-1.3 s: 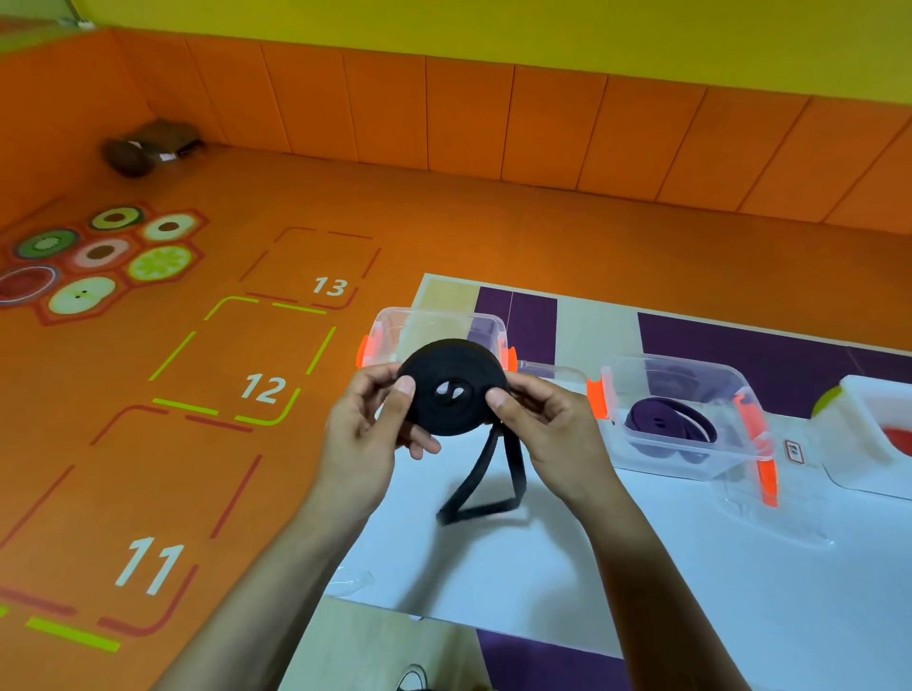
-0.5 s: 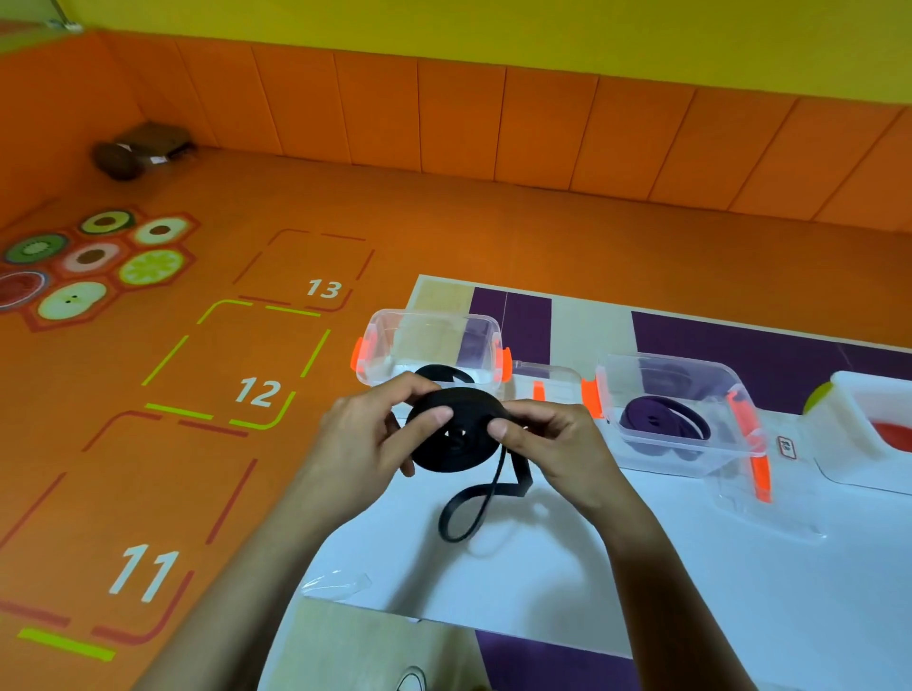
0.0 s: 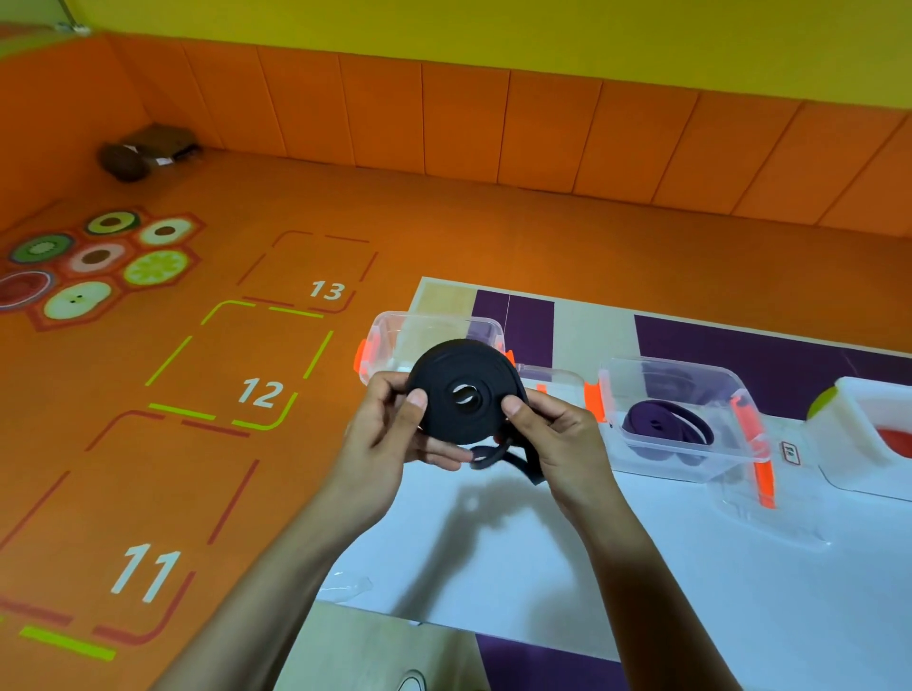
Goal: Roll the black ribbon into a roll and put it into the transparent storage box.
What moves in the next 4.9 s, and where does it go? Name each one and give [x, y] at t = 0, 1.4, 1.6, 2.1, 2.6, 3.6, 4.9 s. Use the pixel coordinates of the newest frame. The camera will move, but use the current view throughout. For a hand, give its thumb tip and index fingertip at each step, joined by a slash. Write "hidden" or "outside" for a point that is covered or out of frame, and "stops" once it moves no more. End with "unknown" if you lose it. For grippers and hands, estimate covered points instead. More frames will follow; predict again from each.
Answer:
black ribbon roll: [465, 392] [447, 439] [436, 447] [396, 417] [390, 408] [443, 478] [453, 457]
left hand: [418, 394]/[427, 395] [429, 405]/[422, 425] [419, 415]/[425, 426] [367, 388]/[376, 412] [359, 390]/[375, 405] [437, 454]/[427, 461] [437, 438]/[430, 444]
right hand: [508, 403]/[493, 399] [499, 420]/[487, 423] [489, 431]/[480, 438] [521, 455]/[523, 444] [521, 448]/[501, 411] [451, 445]/[450, 437] [481, 424]/[474, 423]

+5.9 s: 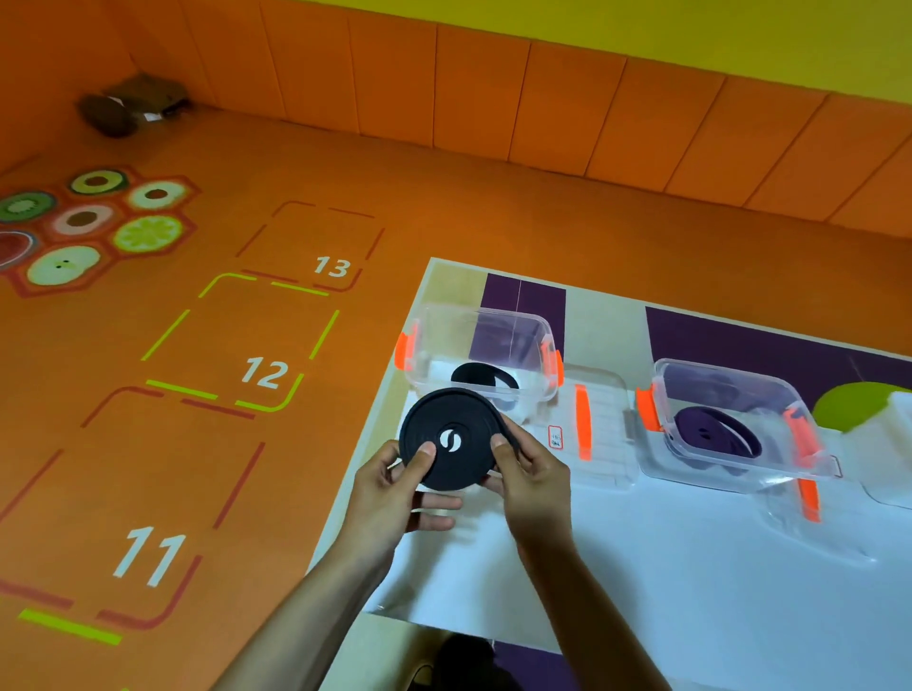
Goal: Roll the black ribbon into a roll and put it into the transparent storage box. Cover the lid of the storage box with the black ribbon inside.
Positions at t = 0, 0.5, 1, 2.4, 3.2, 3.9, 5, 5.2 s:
black ribbon roll: [450, 439] [481, 380] [481, 359] [481, 380] stops
transparent lid with orange handle: [584, 423] [584, 423] [584, 423] [584, 423] [584, 423] [550, 504] [478, 489] [492, 456]
left hand: [434, 446]/[438, 452] [453, 374]/[456, 393] [454, 369]/[455, 357] [478, 396]/[476, 393] [513, 524]/[516, 501] [505, 566]/[508, 540] [400, 504]/[397, 468] [405, 469]/[415, 427]
right hand: [498, 440]/[492, 412] [521, 384]/[509, 361] [504, 357]/[503, 351] [506, 381]/[502, 382] [570, 526]/[574, 479] [584, 518]/[588, 489] [554, 502]/[568, 488] [572, 470]/[586, 462]

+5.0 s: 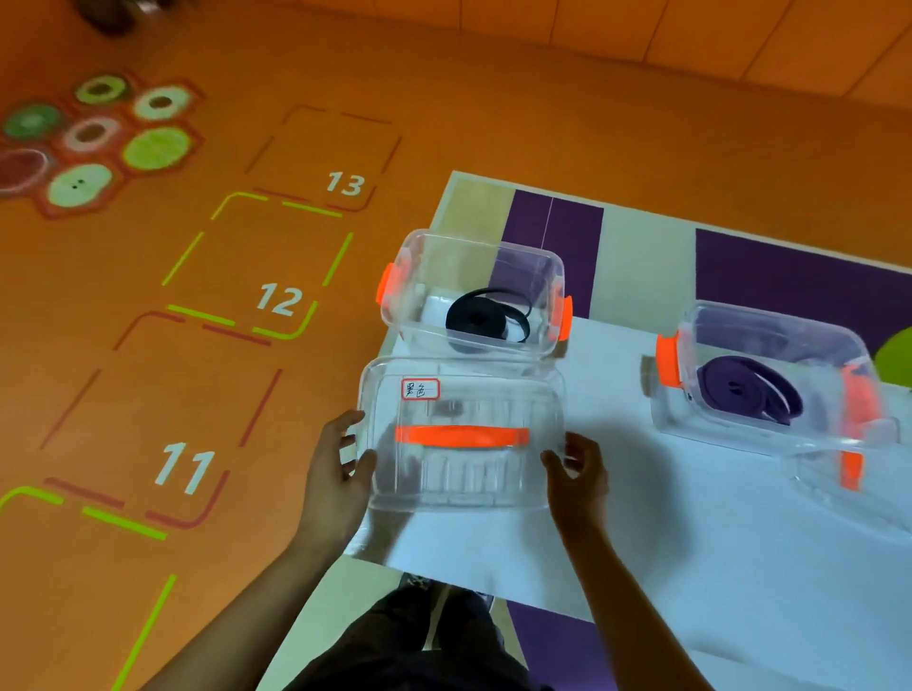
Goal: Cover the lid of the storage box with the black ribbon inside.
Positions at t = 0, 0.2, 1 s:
transparent lid with orange handle: [462, 435] [479, 404] [485, 302]
left hand: [365, 453]/[363, 414] [368, 418]/[377, 373] [392, 280]/[393, 248]
right hand: [546, 456]/[564, 440] [567, 426]/[585, 416] [555, 304]/[569, 287]

